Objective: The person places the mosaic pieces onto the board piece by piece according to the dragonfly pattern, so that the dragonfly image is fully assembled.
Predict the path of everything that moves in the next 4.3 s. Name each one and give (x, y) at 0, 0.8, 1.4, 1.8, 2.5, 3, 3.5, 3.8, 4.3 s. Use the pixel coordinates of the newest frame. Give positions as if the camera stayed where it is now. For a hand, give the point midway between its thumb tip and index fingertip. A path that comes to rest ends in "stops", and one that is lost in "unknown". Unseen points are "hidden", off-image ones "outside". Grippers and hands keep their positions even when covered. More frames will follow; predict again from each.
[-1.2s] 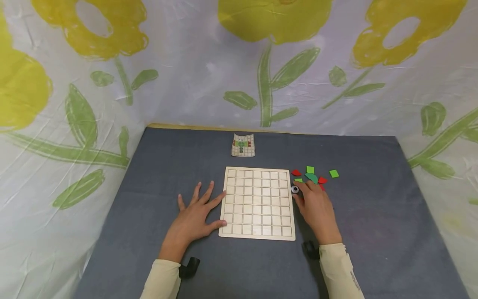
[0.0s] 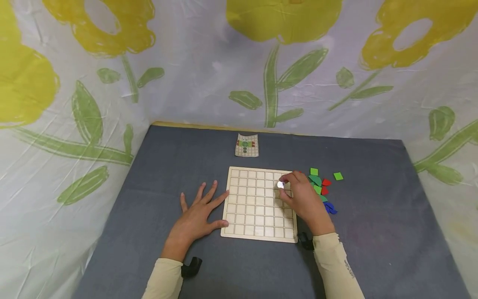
white eye mosaic piece: (281, 184) (255, 181) stops
right hand: (274, 185) (250, 182) (245, 183) (245, 183) (246, 183) (248, 183) (275, 183) (295, 189) (309, 197)

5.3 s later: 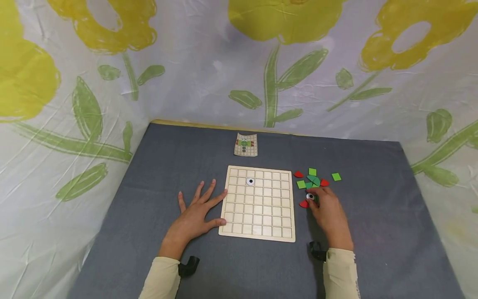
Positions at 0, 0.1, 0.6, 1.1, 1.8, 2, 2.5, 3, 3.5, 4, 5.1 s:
white eye mosaic piece: (310, 196) (309, 196) (309, 195) (295, 188) (268, 182) (263, 182) (259, 181) stops
right hand: (301, 195) (300, 195) (302, 194) (288, 187) (261, 181) (257, 181) (252, 182) (252, 183) (252, 184) (256, 183) (303, 178)

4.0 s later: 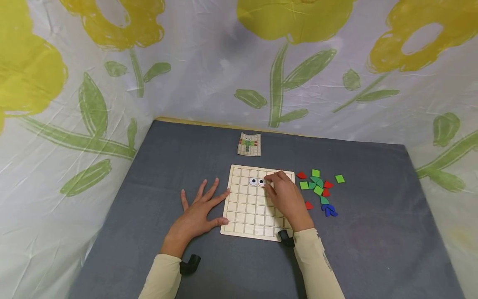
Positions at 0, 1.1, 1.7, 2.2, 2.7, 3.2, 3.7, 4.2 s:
green quarter-circle mosaic piece: (314, 179) (314, 179) (316, 179) (315, 178) (309, 180) (270, 182) (252, 190) (252, 191)
right hand: (259, 183) (307, 179) (308, 178) (307, 177) (301, 179) (266, 182) (247, 188) (246, 189)

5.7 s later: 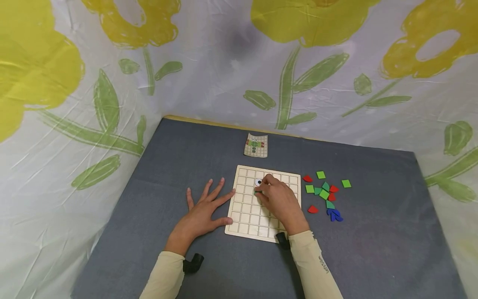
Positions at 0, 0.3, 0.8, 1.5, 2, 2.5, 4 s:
green quarter-circle mosaic piece: (326, 187) (326, 187) (326, 187) (326, 187) (326, 187) (326, 186) (286, 189)
right hand: (250, 192) (252, 193) (263, 189) (297, 181) (317, 183) (318, 184) (282, 186)

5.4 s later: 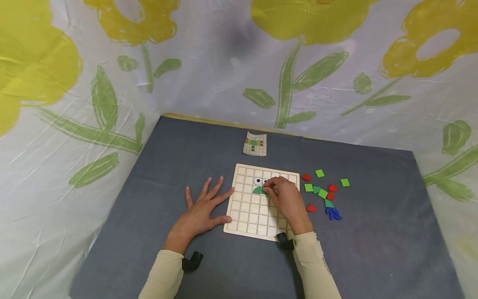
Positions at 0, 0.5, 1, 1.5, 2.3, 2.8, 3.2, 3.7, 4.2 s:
right hand: (258, 188) (258, 190) (258, 192) (259, 193) (273, 188) (298, 186) (309, 186) stops

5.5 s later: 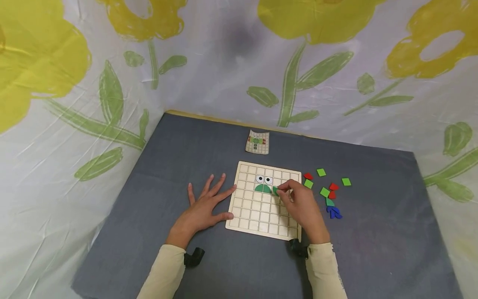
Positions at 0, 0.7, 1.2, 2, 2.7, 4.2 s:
green quarter-circle mosaic piece: (276, 190) (256, 198) stops
right hand: (271, 191) (253, 198) (251, 200) (252, 197) (257, 196) (329, 200)

